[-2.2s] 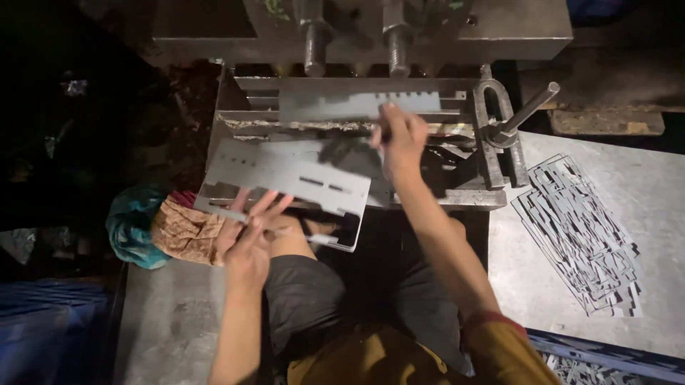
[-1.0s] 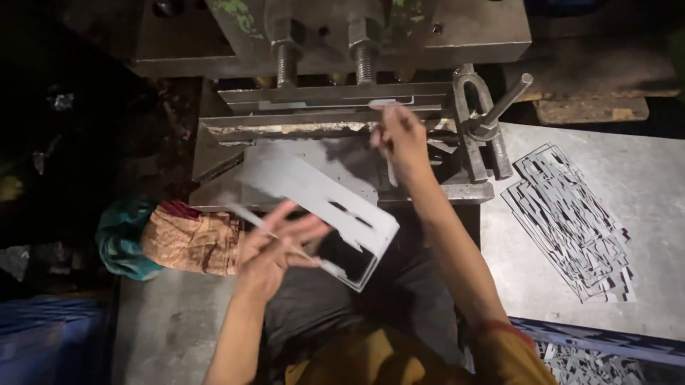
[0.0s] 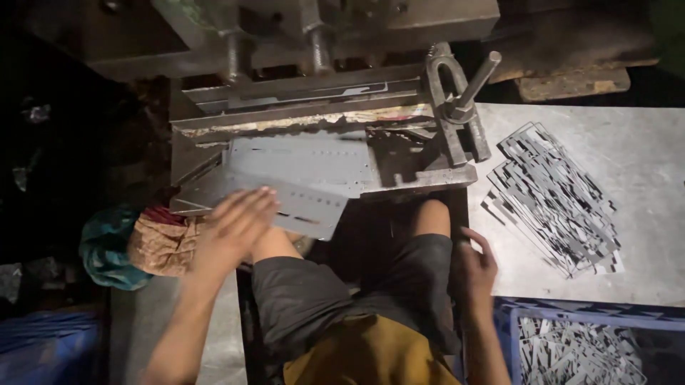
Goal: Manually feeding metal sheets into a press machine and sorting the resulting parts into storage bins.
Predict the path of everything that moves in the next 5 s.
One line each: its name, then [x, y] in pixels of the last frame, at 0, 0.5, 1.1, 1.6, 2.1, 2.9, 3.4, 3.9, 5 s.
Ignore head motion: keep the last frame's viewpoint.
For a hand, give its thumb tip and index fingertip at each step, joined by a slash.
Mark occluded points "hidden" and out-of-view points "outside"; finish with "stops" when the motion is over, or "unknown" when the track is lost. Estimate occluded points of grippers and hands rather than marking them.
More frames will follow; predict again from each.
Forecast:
perforated grey metal sheet: [307, 96] [334, 113] [550, 216] hidden hidden hidden hidden hidden hidden
perforated grey metal sheet: [268, 198] [235, 154] [306, 91] [306, 91] [364, 226] [337, 233] [281, 111] [311, 101] [559, 221]
perforated grey metal sheet: hidden hidden [301, 165] [184, 179] [295, 113] [310, 102] [322, 201] [380, 262] [300, 95]
left hand: [260, 219]/[277, 197] [230, 197]/[237, 198] [332, 168]/[324, 137] [200, 226]/[194, 215] [272, 126]/[290, 127] [293, 245]/[309, 217] [248, 143]/[261, 127] [362, 220]/[385, 218] [292, 106]/[306, 110]
right hand: [465, 246]/[465, 233] [374, 126]/[365, 129] [584, 266]/[570, 273] [369, 163]/[361, 154] [432, 239]/[425, 256] [365, 156]/[357, 151] [397, 203]/[386, 221] [444, 238]/[426, 249] [578, 266]/[556, 271]

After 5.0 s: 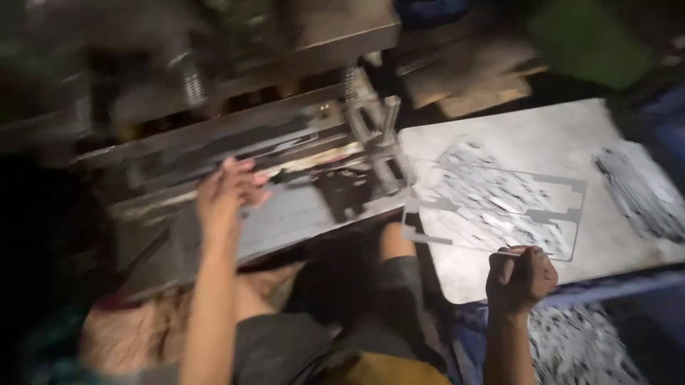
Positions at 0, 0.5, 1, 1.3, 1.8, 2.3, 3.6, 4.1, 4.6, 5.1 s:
perforated grey metal sheet: [236, 155] [296, 136] [362, 115] [403, 102] [451, 254] [502, 202] hidden hidden hidden hidden
perforated grey metal sheet: [262, 225] [278, 212] [292, 201] [300, 194] [255, 153] [249, 143] [249, 143] [302, 260] [382, 289] [269, 280]
perforated grey metal sheet: hidden hidden hidden hidden [273, 218] [273, 218] [134, 280] [250, 150] [258, 148] [258, 148]
right hand: [522, 246]/[507, 255] [448, 267]/[425, 267] [364, 213]/[353, 207] [449, 129]/[432, 132] [475, 245]/[461, 259] [529, 237]/[517, 234] [332, 220]/[327, 214] [370, 242]/[360, 263] [404, 226]/[389, 234] [327, 197]/[320, 195]

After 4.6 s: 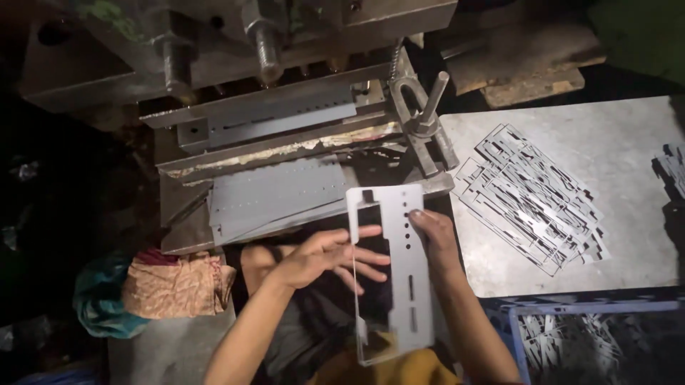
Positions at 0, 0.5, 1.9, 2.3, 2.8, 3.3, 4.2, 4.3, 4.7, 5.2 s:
perforated grey metal sheet: [390, 274] [281, 251] [272, 120] [339, 189] [511, 213] hidden hidden hidden hidden hidden
perforated grey metal sheet: [283, 118] [283, 118] [265, 239] [265, 128] [272, 119] [272, 119] [278, 123] [281, 124] [473, 212] [509, 207]
perforated grey metal sheet: [278, 195] [278, 195] [278, 195] [278, 195] [278, 195] [248, 207] [193, 239] [199, 218] [276, 114] [274, 118]
perforated grey metal sheet: hidden hidden hidden hidden hidden hidden [268, 194] [268, 194] [268, 194] [248, 227]
left hand: [348, 239]/[376, 226] [252, 276]/[253, 241] [232, 261]/[232, 231] [232, 152]/[243, 134] [294, 237]/[283, 198] [258, 236]/[264, 214] [196, 269]/[196, 259] [205, 248]/[204, 239] [274, 126]/[292, 132] [239, 252]/[245, 224]
right hand: [420, 214]/[404, 220] [346, 176]/[339, 173] [315, 129]/[303, 128] [407, 203]/[395, 219] [509, 249]/[488, 242] [364, 191]/[355, 185] [318, 122]/[307, 125] [327, 126]/[317, 137] [503, 244]/[506, 248] [429, 235]/[422, 236]

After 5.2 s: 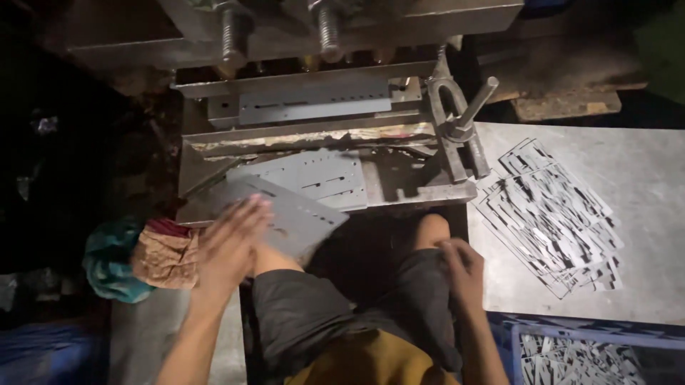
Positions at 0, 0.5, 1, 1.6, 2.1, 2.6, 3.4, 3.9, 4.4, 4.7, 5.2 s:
perforated grey metal sheet: [315, 102] [315, 102] [315, 102] [347, 241] [371, 255] [265, 201] [307, 122] [305, 114] [528, 229] [548, 221] hidden
perforated grey metal sheet: [273, 214] [239, 220] [227, 211] [290, 105] [304, 111] [310, 106] [365, 276] [270, 199] [307, 108] stops
perforated grey metal sheet: [305, 180] [305, 180] [305, 180] [305, 180] [305, 180] [305, 180] [305, 180] [305, 180] [305, 180] [305, 180] [292, 190]
left hand: [258, 237]/[269, 209] [224, 247]/[222, 239] [216, 245]/[216, 233] [274, 140]/[283, 136] [348, 223]/[374, 221] [243, 224]/[244, 194] [337, 245]/[361, 232] [246, 223]/[245, 193] [290, 113]/[307, 123] [311, 193]/[299, 163] [285, 202]/[287, 177]
right hand: [450, 246]/[442, 246] [363, 220]/[353, 218] [370, 210]/[362, 209] [412, 238]/[406, 248] [430, 236]/[415, 234] [357, 115]/[345, 124] [411, 236]/[399, 243] [351, 112]/[339, 121] [565, 274]/[565, 281] [577, 274]/[551, 261] [373, 170]/[363, 162]

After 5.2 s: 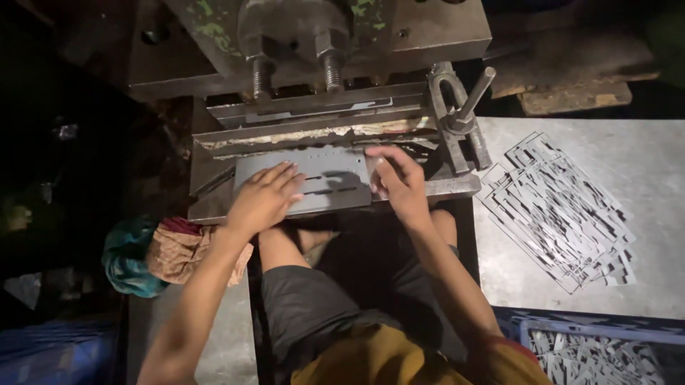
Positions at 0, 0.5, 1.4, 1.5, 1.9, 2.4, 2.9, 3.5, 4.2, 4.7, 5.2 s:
perforated grey metal sheet: [316, 112] [327, 96] [550, 218] [550, 218] hidden hidden hidden hidden hidden hidden hidden
perforated grey metal sheet: [303, 182] [282, 219] [322, 107] [322, 107] [322, 107] [376, 243] [385, 251] [289, 127] [313, 108] [333, 125] [518, 222]
perforated grey metal sheet: hidden [312, 174] [312, 174] [312, 174] [257, 213] [317, 100] [316, 103] [351, 183] [356, 255] [276, 179] [322, 135]
left hand: [296, 199]/[298, 174] [257, 234]/[256, 230] [326, 218]/[323, 161] [317, 212]/[320, 163] [241, 245]/[239, 235] [303, 115]/[319, 123] [342, 235]/[361, 215] [266, 160]/[275, 139] [323, 242]/[350, 225] [248, 196]/[247, 169] [302, 158]/[319, 162]
right hand: [380, 165]/[371, 158] [375, 110]/[361, 111] [553, 250]/[539, 242] [516, 247]/[508, 238] [378, 166]/[370, 158] [440, 247]/[434, 258] [396, 194]/[392, 201] [420, 191]/[410, 212] [387, 196]/[381, 202] [390, 131]/[386, 153] [573, 277]/[552, 299]

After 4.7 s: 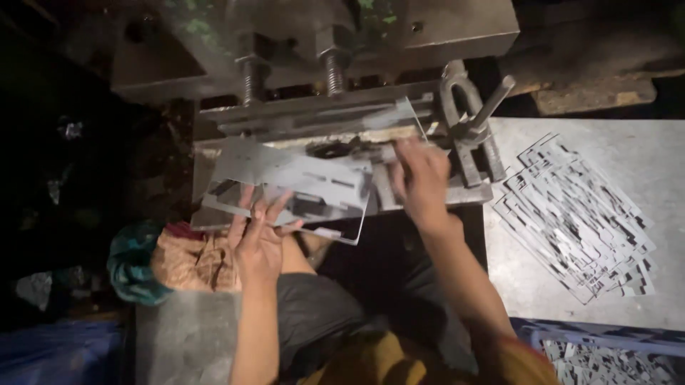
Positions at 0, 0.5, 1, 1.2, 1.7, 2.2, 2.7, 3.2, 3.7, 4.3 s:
perforated grey metal sheet: [348, 139] [536, 234] [578, 223] stops
perforated grey metal sheet: [289, 192] [335, 147] [333, 195] [325, 180] [334, 117] [329, 112] [332, 108] [330, 110] stops
left hand: [262, 210]/[260, 182] [315, 171]/[331, 174] [313, 207]/[326, 200] [303, 202]/[317, 197] [312, 136]/[327, 126] [313, 108]/[330, 122] [304, 116]/[314, 123] [299, 112]/[305, 117] [350, 225]/[331, 180] [323, 230]/[328, 179]
right hand: [405, 143]/[401, 166] [594, 291]/[572, 313] [531, 258]/[519, 253] [509, 250]/[498, 246] [495, 252]/[484, 249] [480, 248]/[469, 247] [467, 246]/[458, 244] [461, 247]/[452, 246] [453, 244]/[443, 243] [455, 248]/[445, 246]

